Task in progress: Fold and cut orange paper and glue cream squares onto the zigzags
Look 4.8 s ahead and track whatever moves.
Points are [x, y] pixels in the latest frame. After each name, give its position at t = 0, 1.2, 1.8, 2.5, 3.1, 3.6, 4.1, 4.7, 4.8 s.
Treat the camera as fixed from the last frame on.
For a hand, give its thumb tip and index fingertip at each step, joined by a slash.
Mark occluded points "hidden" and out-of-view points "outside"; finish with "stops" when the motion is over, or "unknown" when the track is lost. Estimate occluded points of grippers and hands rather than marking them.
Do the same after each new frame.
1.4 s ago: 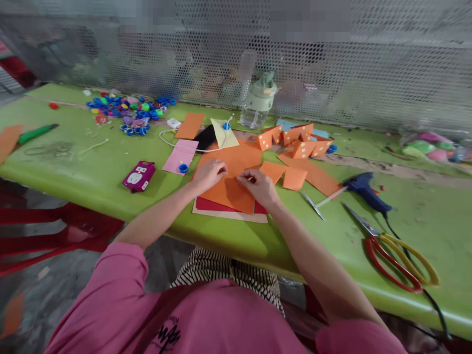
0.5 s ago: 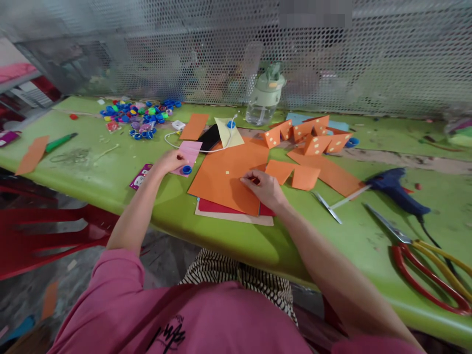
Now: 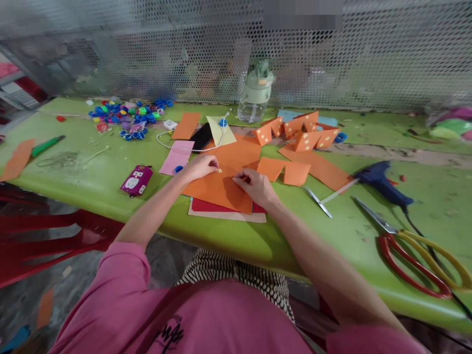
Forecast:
left hand: [217, 169]/[217, 170] [181, 172]/[178, 165] [182, 142]/[181, 138] [175, 161]/[169, 155] [184, 152]/[182, 147] [196, 157]/[195, 156] [204, 164]/[203, 162] [209, 170]/[209, 168] [217, 178]/[217, 176]
right hand: [235, 178]/[234, 180] [234, 179]/[234, 181] [234, 178]/[234, 181] [234, 181]/[233, 182] [234, 181]/[232, 182] [235, 179]/[232, 181] [265, 169]/[260, 170] [264, 172]/[261, 173] [271, 179]/[269, 180]

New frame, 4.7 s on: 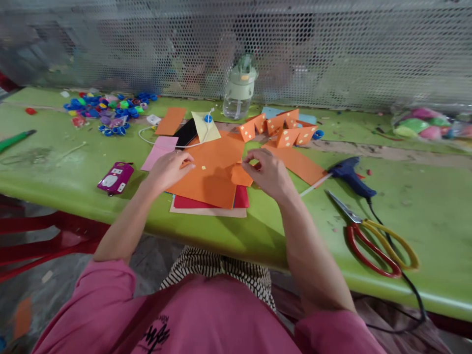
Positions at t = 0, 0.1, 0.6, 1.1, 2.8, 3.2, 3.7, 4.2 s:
dark blue hot glue gun: [348, 171] [348, 171] [348, 171] [348, 171] hidden [280, 185] [273, 188] [274, 188]
small cream paper square: hidden hidden hidden [269, 213] [236, 184] [237, 182] [239, 174] [243, 164]
left hand: [193, 166]/[193, 164] [199, 174]/[200, 172] [251, 214]/[253, 211] [268, 215]/[264, 213] [237, 184]/[233, 184] [237, 184]/[236, 186] [238, 186]/[238, 188] [240, 164]/[237, 166]
right hand: [245, 167]/[243, 168] [251, 174]/[250, 175] [269, 212]/[265, 215] [276, 229]/[262, 212] unknown

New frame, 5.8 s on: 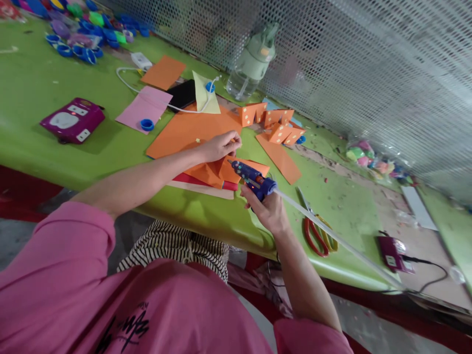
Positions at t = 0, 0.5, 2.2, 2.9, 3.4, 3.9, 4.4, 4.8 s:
dark blue hot glue gun: [254, 180] [255, 180] [253, 179] [287, 192] [324, 210] [330, 217] stops
small cream paper square: [239, 147] [239, 147] [234, 155] [238, 146] [239, 144] [251, 150] [253, 151] [256, 154]
left hand: [240, 144]/[237, 146] [241, 144]/[238, 146] [239, 144]/[237, 146] [238, 143]/[235, 145] [238, 143]/[235, 143] [253, 149]/[248, 151] [251, 151]/[252, 153] [259, 159]/[254, 156]
right hand: [241, 186]/[243, 196] [241, 186]/[242, 194] [240, 184]/[242, 197] [277, 200]/[288, 198] [310, 219]/[322, 217] [279, 172]/[276, 170] [256, 151]/[254, 153] [259, 155]/[256, 152]

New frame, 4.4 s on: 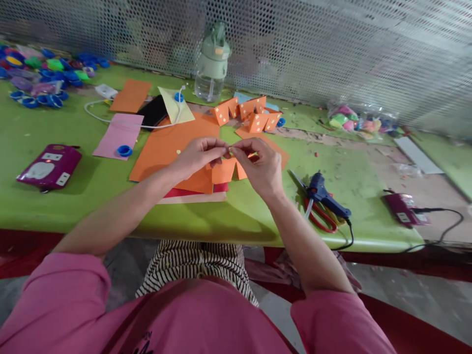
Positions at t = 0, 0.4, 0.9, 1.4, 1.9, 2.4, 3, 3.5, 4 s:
small cream paper square: [229, 149] [232, 152] [234, 153] [236, 153] [236, 155] [236, 157] stops
left hand: [228, 150]/[230, 152] [236, 157]/[232, 154] [239, 159]/[231, 156] [240, 157]/[234, 156] [241, 155]/[235, 157] [240, 158]/[235, 158] [238, 162]/[236, 159] stops
right hand: [233, 149]/[231, 151] [236, 152]/[232, 150] [236, 154]/[235, 155] [239, 154]/[236, 154] [239, 152]/[238, 154] [238, 154]/[237, 154] [237, 161]/[240, 158] [238, 163]/[240, 162] [235, 164]/[237, 164]

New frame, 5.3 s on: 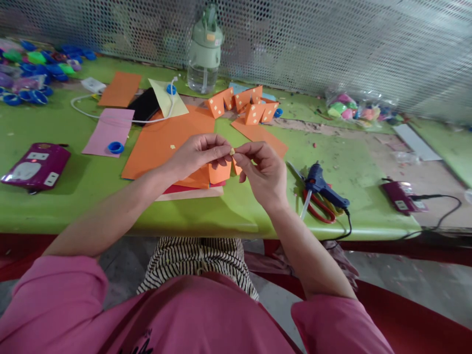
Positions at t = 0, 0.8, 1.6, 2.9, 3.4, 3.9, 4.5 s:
plain orange folded paper zigzag: [224, 171] [224, 171] [226, 162] [224, 166] [224, 169] [231, 164] [232, 159]
small cream paper square: [232, 151] [234, 154] [210, 164] hidden [210, 169] [207, 163] [211, 152]
left hand: [238, 149]/[229, 154] [238, 151]/[230, 156] [199, 164]/[208, 162] [203, 168]/[210, 168] [202, 168]/[209, 169] [210, 154]/[207, 164] [166, 127]/[166, 127]
right hand: [233, 153]/[236, 153] [234, 153]/[236, 154] [212, 165]/[214, 167] [215, 165]/[212, 169] [227, 160]/[226, 152] [235, 184]/[232, 183] [224, 196]/[220, 198]

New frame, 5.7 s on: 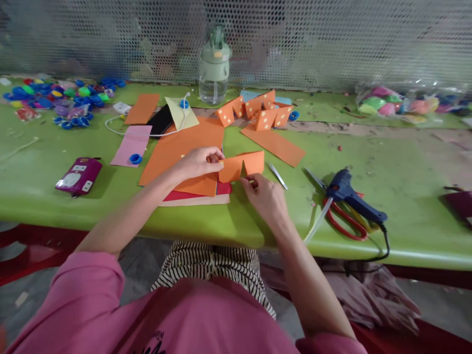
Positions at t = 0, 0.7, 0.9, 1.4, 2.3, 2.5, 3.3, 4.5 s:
small cream paper square: [182, 155] [182, 155] [182, 155] [182, 155] [182, 155] [182, 155] [182, 155] [204, 157]
left hand: [222, 166]/[222, 162] [218, 167]/[218, 165] [218, 168]/[218, 166] [222, 167]/[218, 166] [222, 167]/[217, 167] [221, 157]/[221, 156] [179, 154]/[179, 153] [202, 159]/[205, 158]
right hand: [243, 180]/[244, 182] [243, 177]/[242, 182] [242, 177]/[242, 182] [243, 177]/[242, 182] [244, 177]/[242, 182] [244, 176]/[242, 180] [228, 189]/[234, 201] [349, 201]/[351, 189]

